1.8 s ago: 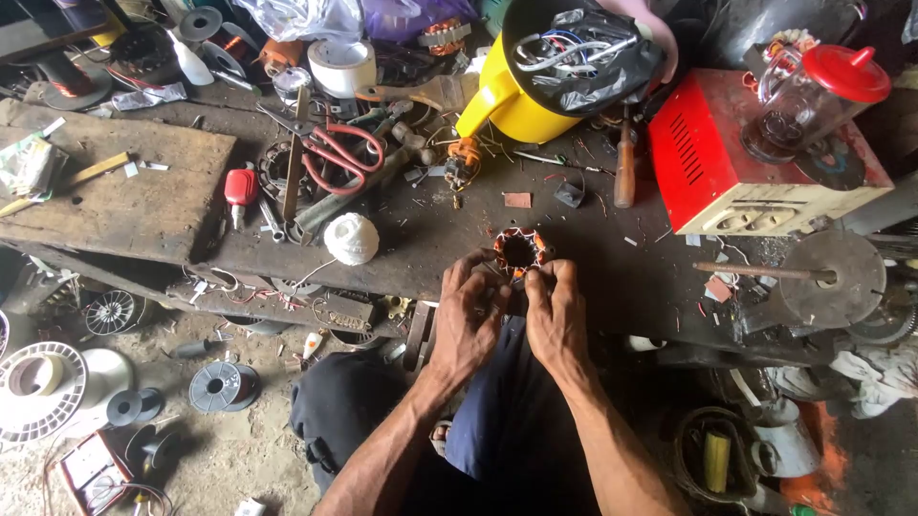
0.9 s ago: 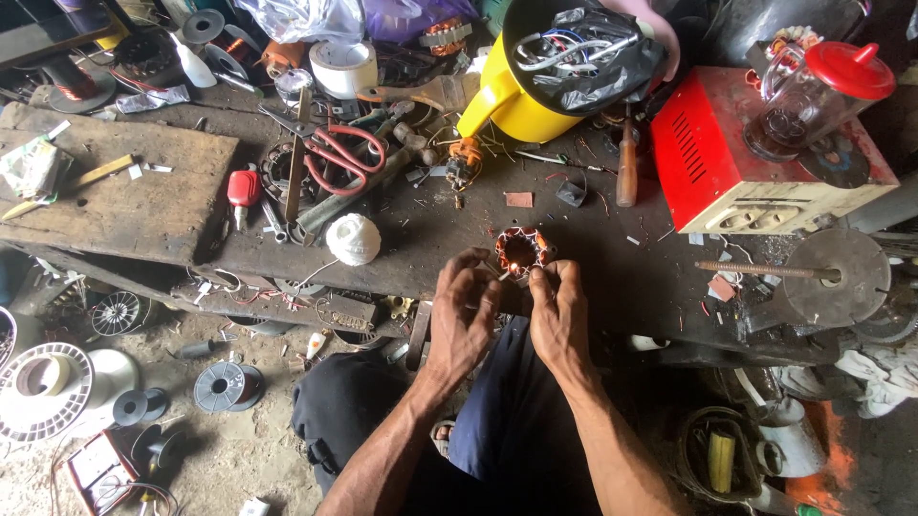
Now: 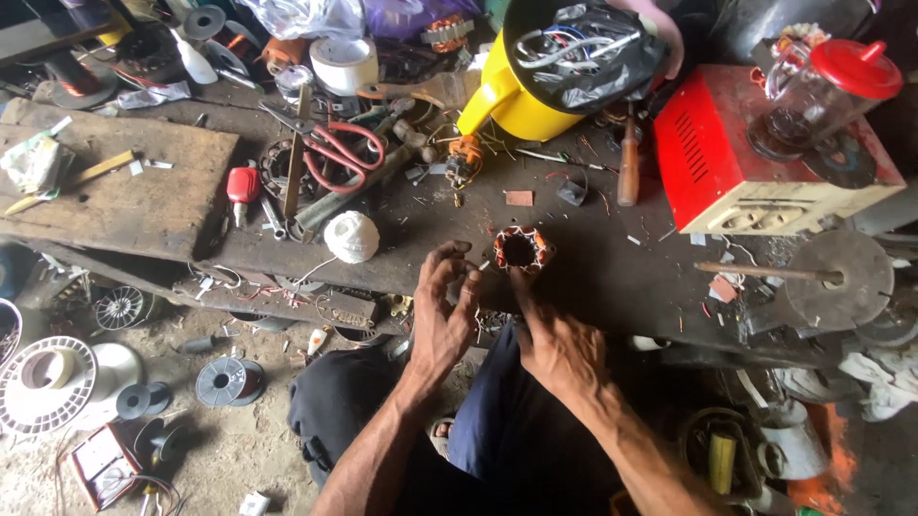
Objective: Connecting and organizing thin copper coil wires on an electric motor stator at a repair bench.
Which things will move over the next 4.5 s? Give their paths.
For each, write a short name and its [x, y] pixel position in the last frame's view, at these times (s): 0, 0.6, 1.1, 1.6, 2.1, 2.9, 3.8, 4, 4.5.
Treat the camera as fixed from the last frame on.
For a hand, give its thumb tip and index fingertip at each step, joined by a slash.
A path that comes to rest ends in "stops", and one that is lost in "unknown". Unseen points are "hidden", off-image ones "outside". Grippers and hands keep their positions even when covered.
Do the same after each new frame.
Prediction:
copper-wound motor stator: [518, 249] [518, 249] [521, 252] [548, 279] [535, 263] [495, 269] stops
purple lighter: [577, 266] [640, 258] [646, 277] stops
white and red lead wires: [483, 265] [458, 223] [440, 196] stops
left hand: [477, 275]/[477, 277] [436, 82]/[430, 99] [436, 242]/[424, 209] [553, 339]/[505, 225] [526, 310]/[497, 214] [518, 329]/[469, 217] [468, 301]/[453, 198] [489, 326]/[479, 222] [535, 302]/[502, 238]
right hand: [519, 326]/[512, 272] [631, 263]/[635, 248] [500, 286]/[537, 213] [593, 265]/[543, 267] [584, 249]/[583, 237] [533, 311]/[547, 196] [596, 306]/[607, 282] [519, 322]/[545, 267] [574, 300]/[577, 291]

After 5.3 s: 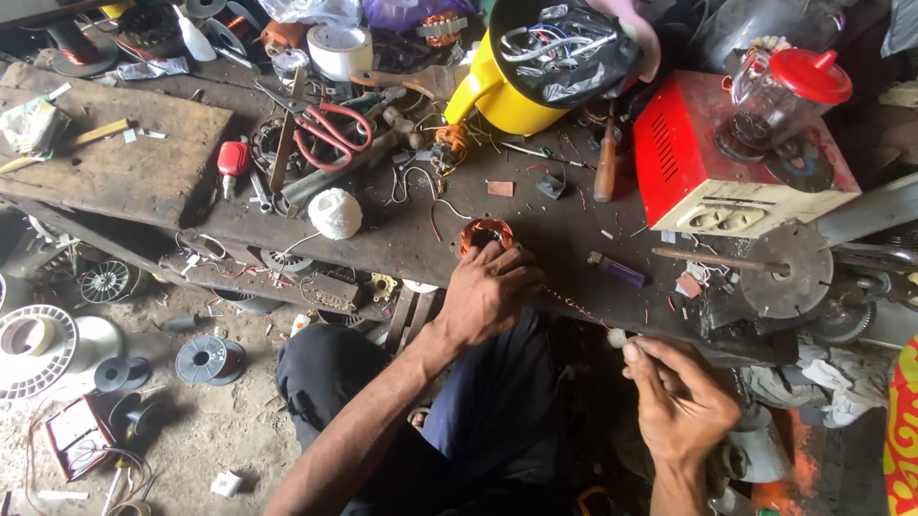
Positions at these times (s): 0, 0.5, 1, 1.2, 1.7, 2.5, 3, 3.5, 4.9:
left hand: [537, 282]/[541, 275] [577, 380]/[612, 322] [604, 498]/[595, 501] [475, 336]/[445, 238] [458, 291]/[438, 226] [420, 261]/[406, 238] [418, 262]/[407, 241] [418, 261]/[408, 243] [467, 289]/[466, 256]
right hand: [629, 348]/[639, 340] [640, 359]/[651, 347] [638, 326]/[638, 310] [607, 294]/[610, 271] [480, 272]/[493, 252] [481, 261]/[489, 255] [477, 265]/[489, 252] [481, 265]/[489, 249] [515, 279]/[516, 274]

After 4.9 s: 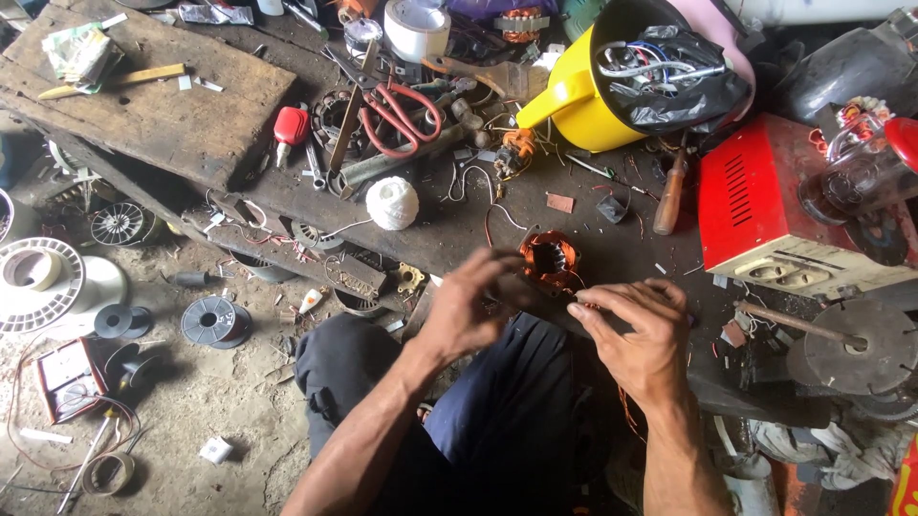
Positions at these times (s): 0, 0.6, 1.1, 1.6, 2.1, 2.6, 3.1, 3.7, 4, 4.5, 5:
white and red lead wires: [483, 181] [483, 181] [483, 181] [483, 181] [483, 181] [487, 181] [519, 464] [516, 452] [515, 435] [514, 411] [576, 358]
left hand: [518, 305]/[524, 272] [555, 312]/[568, 289] [529, 329]/[537, 295] [475, 371]/[453, 334] [445, 251]/[444, 237] [478, 219]/[484, 189] [502, 477]/[515, 438] [514, 473]/[509, 456] [502, 440]/[506, 432] [468, 410]/[479, 397] [373, 308]/[365, 302]
right hand: [575, 305]/[578, 301] [602, 346]/[612, 340] [648, 377]/[667, 351] [653, 376]/[657, 364] [664, 378]/[670, 367] [670, 386]/[671, 380] outside/[539, 475] [526, 476]/[527, 469] [531, 450]/[525, 437] [526, 404]/[524, 403] [574, 320]/[572, 326]

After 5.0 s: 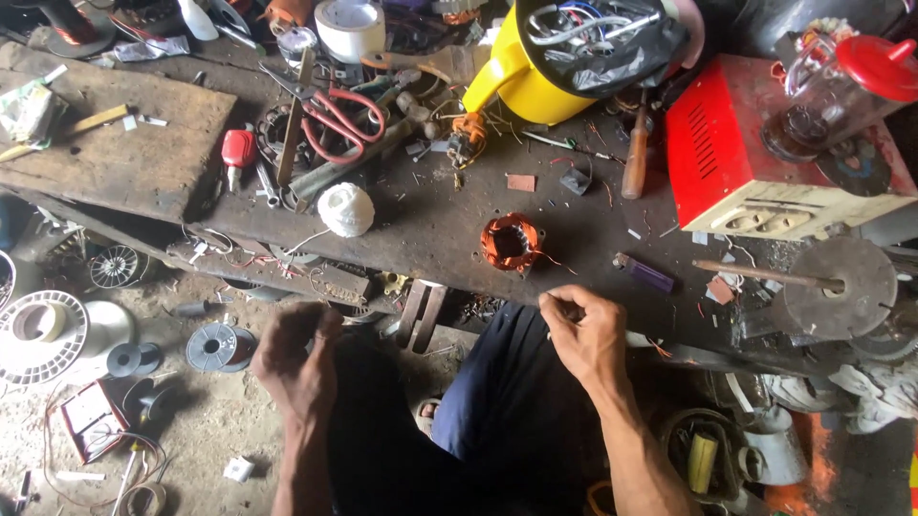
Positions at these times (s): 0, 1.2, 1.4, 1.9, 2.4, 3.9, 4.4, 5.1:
white and red lead wires: [549, 334] [539, 327] [536, 320] [544, 339] [634, 396] [666, 444] [505, 380] [517, 336]
left hand: [330, 313]/[323, 308] [336, 313]/[328, 308] [335, 313]/[327, 308] [410, 299]/[399, 248] [488, 279]/[500, 183] [605, 204]/[615, 142] [499, 296]/[479, 192] [430, 335]/[431, 318]
right hand: [544, 295]/[543, 302] [541, 291]/[541, 296] [542, 290]/[541, 293] [574, 309]/[572, 318] [678, 382]/[682, 387] [735, 460]/[725, 440] [506, 339]/[506, 348] [526, 297]/[527, 297]

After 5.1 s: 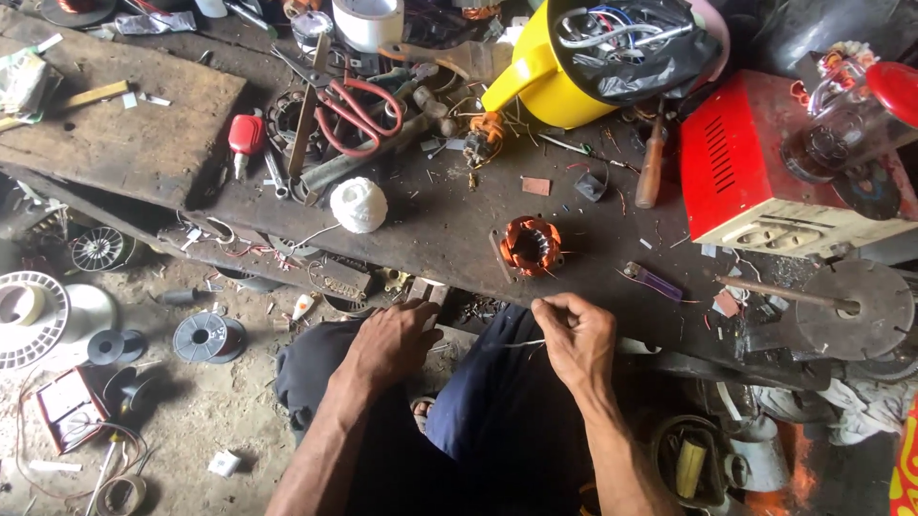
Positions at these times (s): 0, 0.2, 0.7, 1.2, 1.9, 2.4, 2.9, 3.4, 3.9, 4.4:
white and red lead wires: [528, 343] [532, 333] [526, 337] [543, 345] [532, 331] [540, 343] [531, 328] [538, 333] [547, 346] [555, 313]
left hand: [438, 337]/[438, 320] [440, 338]/[439, 320] [440, 338]/[440, 318] [441, 336]/[438, 314] [441, 335]/[438, 313] [438, 337]/[438, 315] [438, 336]/[436, 314] [446, 325]/[448, 308] [532, 289]/[528, 288] [507, 297]/[506, 302]
right hand: [539, 304]/[539, 304] [538, 302]/[539, 300] [532, 305]/[534, 303] [541, 304]/[542, 303] [537, 298]/[536, 298] [541, 305]/[544, 304] [533, 293]/[535, 293] [549, 298]/[545, 295] [571, 317]/[566, 325] [626, 247]/[631, 273]

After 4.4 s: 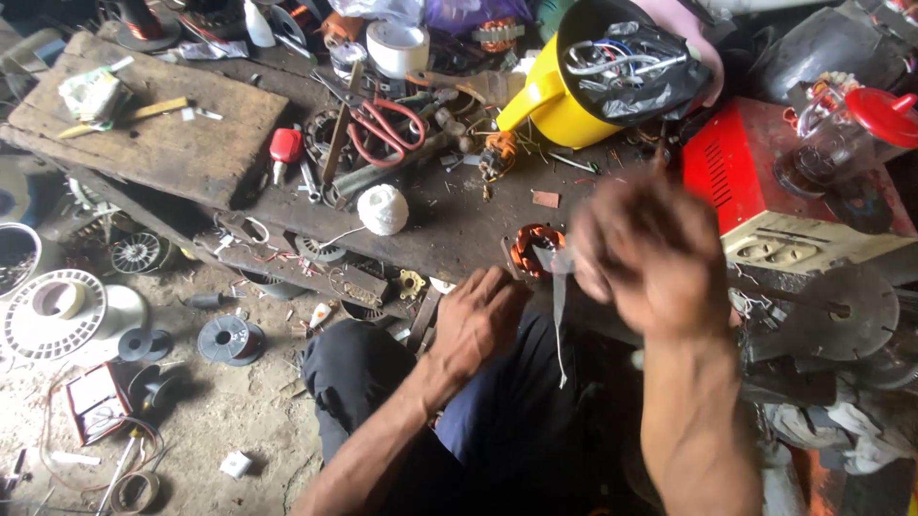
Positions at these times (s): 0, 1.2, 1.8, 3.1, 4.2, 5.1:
white and red lead wires: [559, 308] [443, 163] stops
left hand: [515, 295]/[514, 300] [500, 290]/[503, 252] [516, 292]/[534, 270] [536, 276]/[541, 270] [512, 304]/[538, 271] [544, 276]/[538, 280]
right hand: [616, 228]/[622, 253] [580, 286]/[561, 237] [537, 286]/[549, 271] [544, 274]/[548, 269] [545, 285]/[552, 270] [542, 274]/[552, 270]

